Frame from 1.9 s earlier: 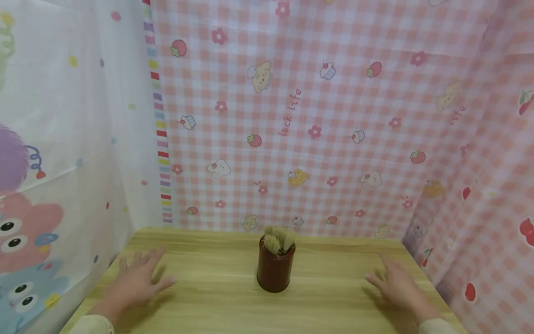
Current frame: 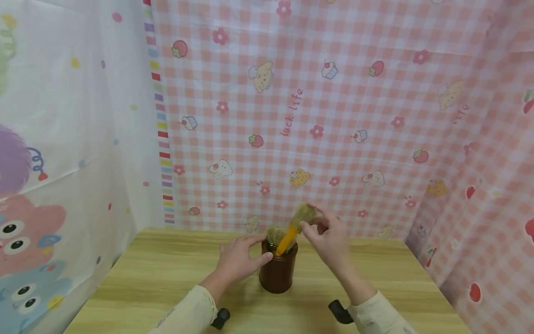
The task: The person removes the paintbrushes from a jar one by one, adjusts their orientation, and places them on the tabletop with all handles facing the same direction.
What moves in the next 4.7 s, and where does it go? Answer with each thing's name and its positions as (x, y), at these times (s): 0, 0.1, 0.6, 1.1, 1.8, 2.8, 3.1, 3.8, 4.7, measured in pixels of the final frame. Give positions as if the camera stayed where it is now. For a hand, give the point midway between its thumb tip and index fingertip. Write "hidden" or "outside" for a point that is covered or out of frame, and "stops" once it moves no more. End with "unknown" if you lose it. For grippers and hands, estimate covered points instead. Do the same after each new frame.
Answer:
yellow-handled paintbrush: (293, 230) (307, 227) (330, 268) (311, 289) stops
yellow-handled paintbrush: hidden hidden hidden hidden hidden hidden (291, 242) (287, 244) (313, 225)
right hand: (301, 212) (317, 206) (331, 241) (309, 259) (307, 263) (306, 237) (294, 229) (281, 235) (320, 202)

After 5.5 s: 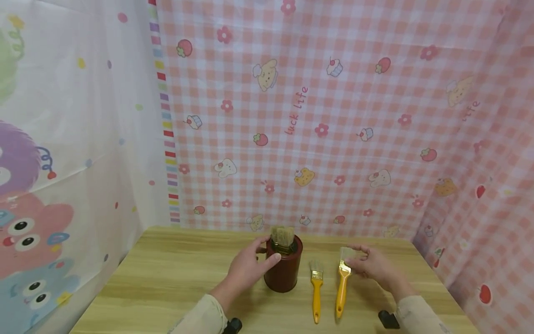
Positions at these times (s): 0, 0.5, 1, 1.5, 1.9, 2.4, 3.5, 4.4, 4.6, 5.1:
yellow-handled paintbrush: (344, 277) (333, 293) (329, 292) stops
right hand: (342, 249) (327, 263) (324, 263) (323, 263) (323, 260) (324, 258) (324, 255) (287, 231) (283, 231) (279, 231)

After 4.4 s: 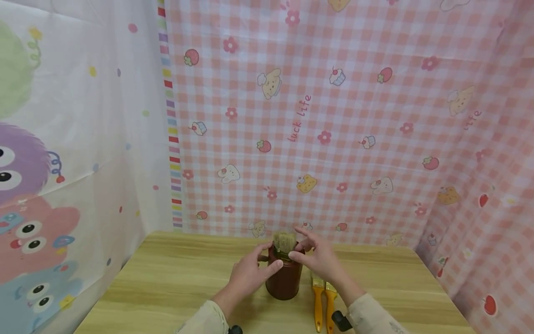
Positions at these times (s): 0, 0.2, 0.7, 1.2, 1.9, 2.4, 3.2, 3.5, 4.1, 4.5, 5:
yellow-handled paintbrush: hidden hidden (281, 247) (283, 246) (322, 223) (361, 258) (348, 300) stops
right hand: (289, 236) (285, 237) (282, 237) (287, 226) (333, 200) (364, 233) (343, 274) stops

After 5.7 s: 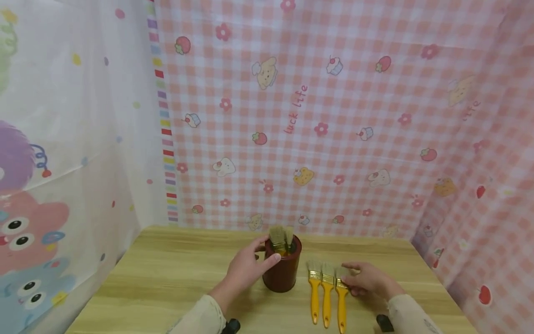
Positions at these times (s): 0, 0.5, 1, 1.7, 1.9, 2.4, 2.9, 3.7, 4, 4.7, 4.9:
narrow yellow-handled paintbrush: (290, 239) (290, 239) (290, 239) (288, 237) (289, 237) (297, 228) (339, 219) (371, 280) (366, 290) (356, 299) (355, 299)
right hand: (337, 267) (313, 227) (285, 226) (280, 229) (283, 226) (299, 205) (343, 198) (367, 250) (359, 260) (348, 274) (348, 274)

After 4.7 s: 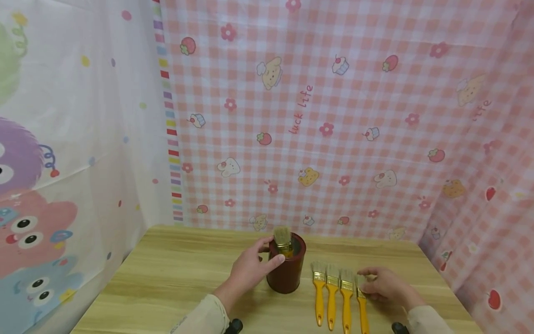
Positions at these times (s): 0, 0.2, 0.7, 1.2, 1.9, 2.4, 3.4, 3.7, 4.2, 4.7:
yellow-handled paintbrush: (284, 241) (284, 241) (284, 241) (284, 241) (284, 241) (284, 241) (279, 242) (284, 241) (318, 218) (384, 261)
right hand: (353, 276) (353, 276) (352, 275) (356, 263) (305, 226) (285, 229) (275, 234) (279, 227) (322, 197) (384, 231)

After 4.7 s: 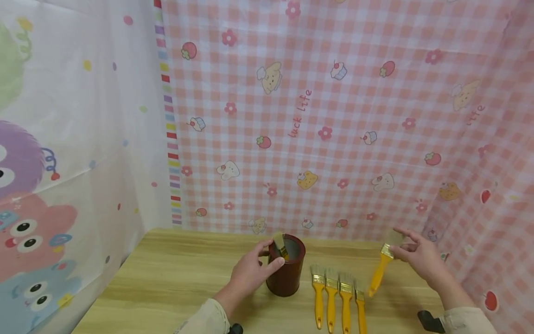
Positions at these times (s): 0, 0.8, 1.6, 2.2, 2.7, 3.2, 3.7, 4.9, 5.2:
yellow-handled paintbrush: (383, 263) (375, 306) (373, 306) stops
narrow yellow-handled paintbrush: (282, 246) (282, 246) (282, 246) (282, 246) (282, 246) (282, 246) (281, 245) (344, 225) (372, 244)
right hand: (383, 233) (365, 280) (363, 280) (367, 269) (333, 232) (279, 223) (273, 235) (349, 202) (376, 220)

